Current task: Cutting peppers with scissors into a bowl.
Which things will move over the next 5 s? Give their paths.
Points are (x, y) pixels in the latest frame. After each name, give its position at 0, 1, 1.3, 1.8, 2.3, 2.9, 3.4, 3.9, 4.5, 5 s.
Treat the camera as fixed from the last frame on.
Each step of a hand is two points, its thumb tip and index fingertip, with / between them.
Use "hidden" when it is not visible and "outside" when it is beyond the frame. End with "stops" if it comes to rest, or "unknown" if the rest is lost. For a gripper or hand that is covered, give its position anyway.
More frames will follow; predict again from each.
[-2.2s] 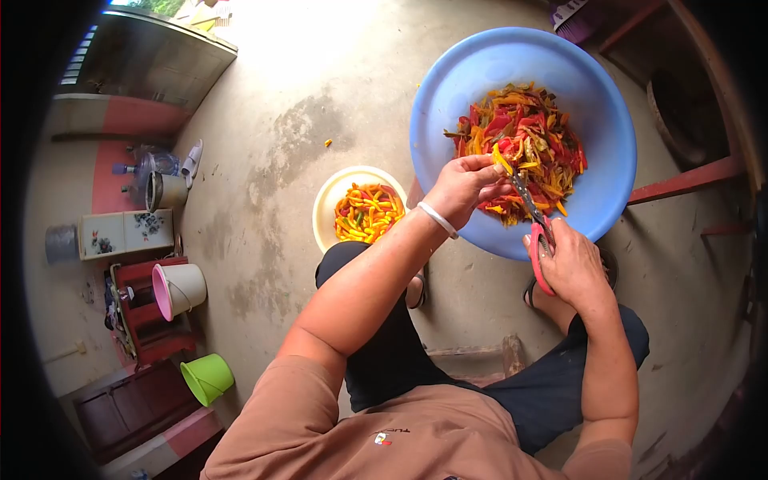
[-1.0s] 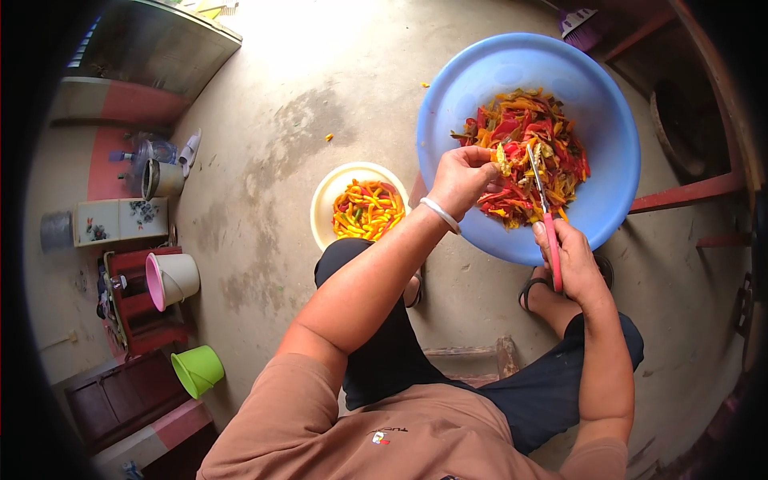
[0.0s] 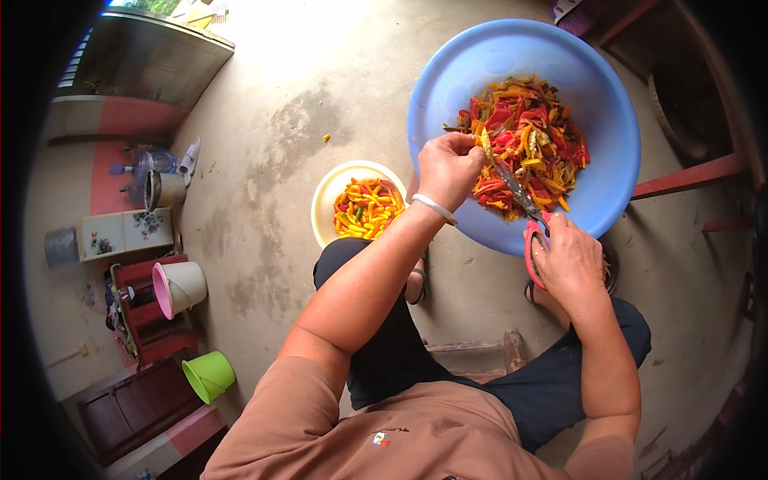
red-handled scissors: (534, 217) (540, 218) (543, 211) (620, 229) (632, 315) (544, 211) (538, 201) (563, 183) (527, 174) (492, 199)
small yellow pepper: (486, 145) (494, 156) (501, 165) (500, 157) (506, 158) (528, 151) (504, 146) hidden hidden hidden
left hand: (476, 149)/(474, 146) (485, 159)/(485, 156) (495, 164)/(495, 165) (494, 158)/(493, 152) (499, 164)/(497, 156) (517, 156)/(515, 151) (497, 158)/(493, 132) (336, 228)/(330, 225) (378, 233)/(377, 231) (354, 216)/(360, 209)
right hand: (535, 238)/(553, 226) (537, 236)/(556, 231) (538, 228)/(559, 220) (607, 243)/(620, 255) (622, 320)/(629, 341) (529, 226)/(553, 226) (527, 213)/(545, 223) (551, 194)/(557, 207) (515, 191)/(519, 193) (480, 212)/(491, 212)

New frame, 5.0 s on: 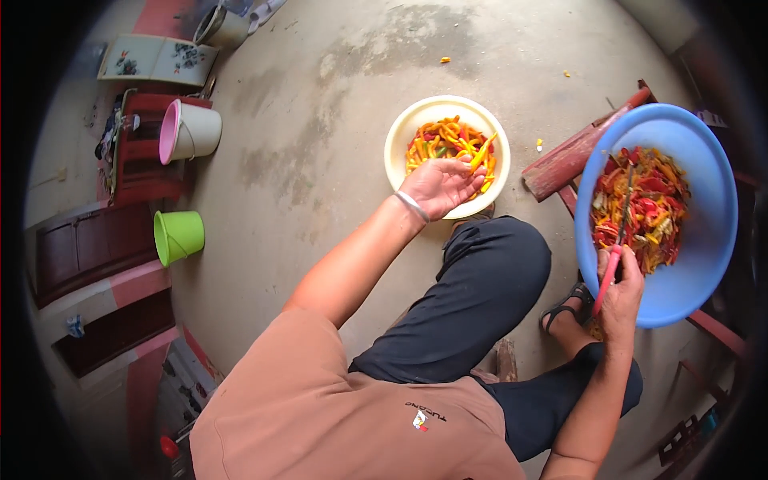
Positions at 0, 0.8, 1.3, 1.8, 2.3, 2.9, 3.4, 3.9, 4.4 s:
red-handled scissors: (618, 248) (654, 286) (634, 272) (629, 271) (637, 278) (629, 275) (628, 276) (635, 284) (628, 285)
slender yellow pepper: (481, 154) (646, 232) (644, 232) (631, 235) (644, 221) stops
left hand: (467, 164)/(472, 159) (635, 257)/(646, 215) (637, 256)/(642, 214) (620, 251)/(631, 222) (641, 234)/(644, 226) (640, 229)/(642, 225) (635, 234)/(635, 229) (645, 226)/(644, 223) (642, 230)/(639, 226)
right hand: (603, 252)/(608, 257) (641, 292)/(646, 290) (626, 287)/(633, 292) (622, 283)/(622, 295) (625, 289)/(628, 300) (620, 288)/(627, 296) (620, 289)/(624, 300) (624, 297)/(630, 309) (618, 298)/(619, 310)

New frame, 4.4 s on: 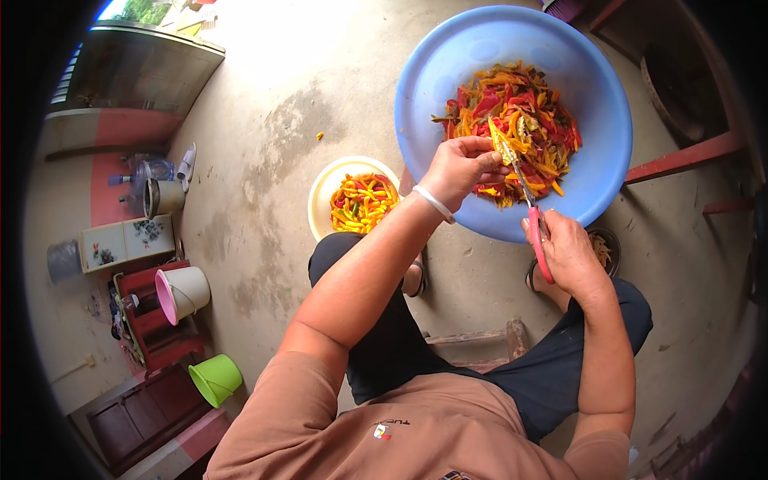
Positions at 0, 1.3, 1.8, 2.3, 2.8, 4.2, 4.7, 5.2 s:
red-handled scissors: (532, 205) (533, 203) (530, 208) (531, 213) (529, 204) (572, 182) (633, 304) (662, 264)
slender yellow pepper: (498, 140) (481, 128) (490, 138) (504, 142) (500, 131) (500, 138) (489, 136) (532, 137)
left hand: (500, 152)/(503, 149) (481, 142)/(482, 139) (480, 150)/(479, 147) (488, 145)/(495, 148) (489, 141)/(496, 138) (485, 141)/(483, 144) (472, 144)/(476, 135) (509, 144)/(512, 136)
right hand: (525, 225)/(544, 232) (537, 224)/(554, 217) (532, 229)/(550, 221) (529, 231)/(549, 235) (520, 222)/(540, 232) (561, 200)/(576, 211) (624, 308)/(626, 323) (644, 279)/(651, 276)

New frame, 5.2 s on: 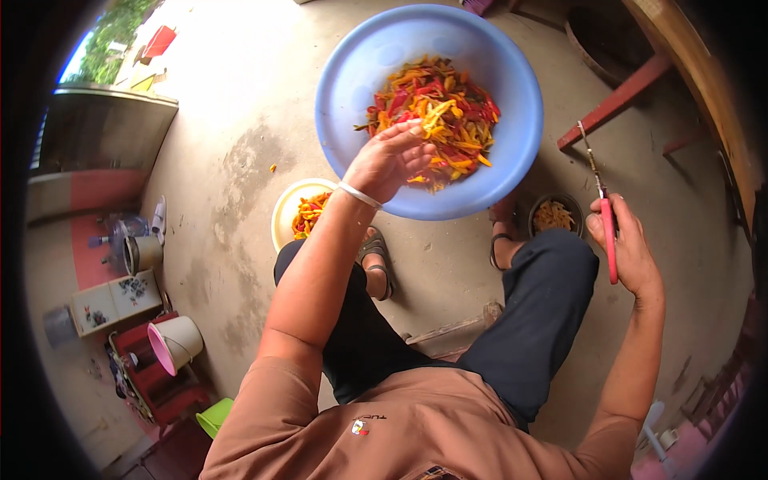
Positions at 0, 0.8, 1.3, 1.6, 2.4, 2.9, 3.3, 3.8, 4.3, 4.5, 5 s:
red-handled scissors: (604, 198) (461, 154) (471, 124) (522, 87) (580, 112) (522, 92) (423, 119) (394, 174) (410, 174) (441, 178) (435, 165)
large blue plastic basin: (430, 113) (430, 113) (430, 111) (447, 105) (471, 107) (435, 122) (412, 132) stops
slender yellow pepper: (434, 119) (407, 128) hidden hidden hidden hidden hidden hidden hidden hidden hidden
plump yellow-orange pepper: hidden hidden hidden hidden hidden hidden hidden (295, 227) (369, 145) (406, 148) (397, 139)
left hand: (413, 131)/(417, 123) (401, 131)/(401, 125) (404, 132)/(371, 104) (329, 178)/(323, 175) (321, 197)/(335, 199) (318, 234)/(320, 232) (322, 227)/(321, 228) (287, 228)/(292, 221) (376, 175)/(376, 152) (412, 171)/(414, 156) (413, 157)/(411, 137)
right hand: (586, 217)/(597, 213) (454, 171)/(476, 180) (463, 136)/(475, 148) (499, 103)/(525, 106) (557, 108)/(559, 121) (496, 103)/(500, 111) (407, 137)/(423, 136) (387, 194)/(387, 180) (397, 204)/(421, 175) (434, 196)/(461, 183) (428, 183)/(455, 187)

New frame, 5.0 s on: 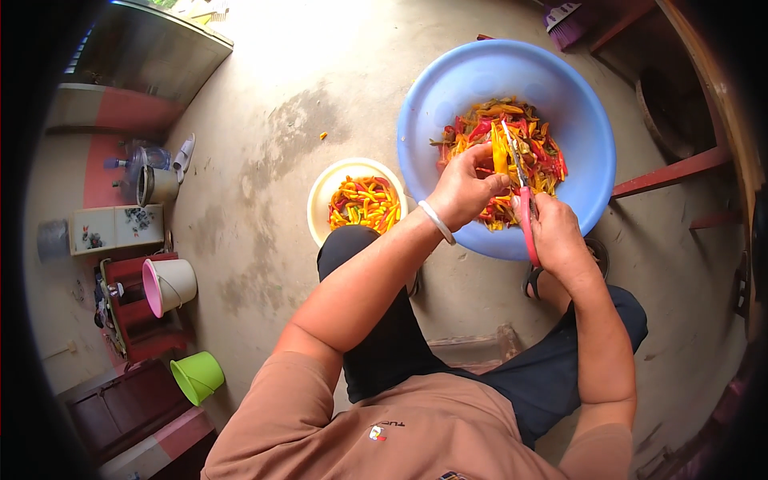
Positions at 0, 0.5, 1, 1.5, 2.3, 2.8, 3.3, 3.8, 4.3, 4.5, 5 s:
plump yellow-orange pepper: (499, 152) (493, 157) (484, 140) (488, 135) (489, 146) (485, 138) (493, 149) (495, 148) (476, 131) (481, 135) (484, 144)
left hand: (512, 176)/(511, 155) (498, 180)/(496, 162) (490, 151)/(493, 140) (490, 143)/(494, 134) (492, 157)/(497, 145) (490, 147)/(494, 144) (498, 156)/(505, 152) (496, 159)/(503, 155) (478, 140)/(484, 134) (479, 146)/(480, 138) (478, 155)/(475, 152)
right hand: (516, 205)/(534, 215) (507, 205)/(533, 209) (516, 200)/(538, 207) (516, 213)/(536, 215) (513, 206)/(533, 216) (514, 213)/(538, 217) (511, 210)/(530, 220) (511, 199)/(532, 210) (526, 217)/(547, 216) stops

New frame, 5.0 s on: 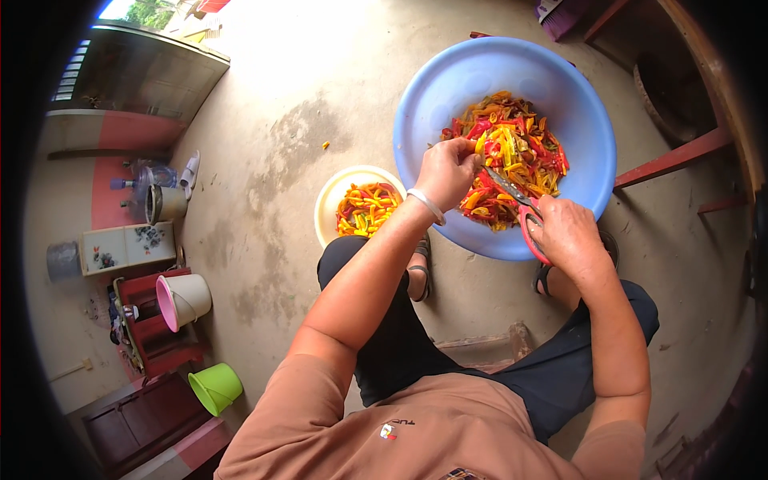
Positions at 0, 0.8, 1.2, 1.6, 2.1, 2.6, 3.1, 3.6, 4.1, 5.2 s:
red-handled scissors: (526, 204) (541, 196) (542, 199) (540, 204) (536, 206) (525, 202) (537, 199) (546, 193) (661, 256) (545, 187)
plump yellow-orange pepper: (482, 145) (493, 143) (492, 136) (492, 131) (499, 144) (490, 136) (494, 141) (503, 153) (501, 151) (511, 136)
left hand: (477, 156)/(474, 154) (485, 143)/(487, 145) (482, 141)/(486, 139) (482, 140)/(485, 134) (488, 149)/(489, 145) (482, 145)/(486, 143) (483, 145)/(489, 144) (494, 153)/(497, 154) (488, 152)/(488, 148) (492, 138)/(495, 136)
right hand: (529, 219)/(546, 215) (545, 215)/(562, 201) (545, 219)/(562, 206) (541, 222)/(560, 215) (535, 221)/(554, 220) (522, 216)/(542, 220) (531, 215)/(553, 212) (542, 208)/(563, 206) (648, 262)/(657, 287) (537, 201)/(540, 219)

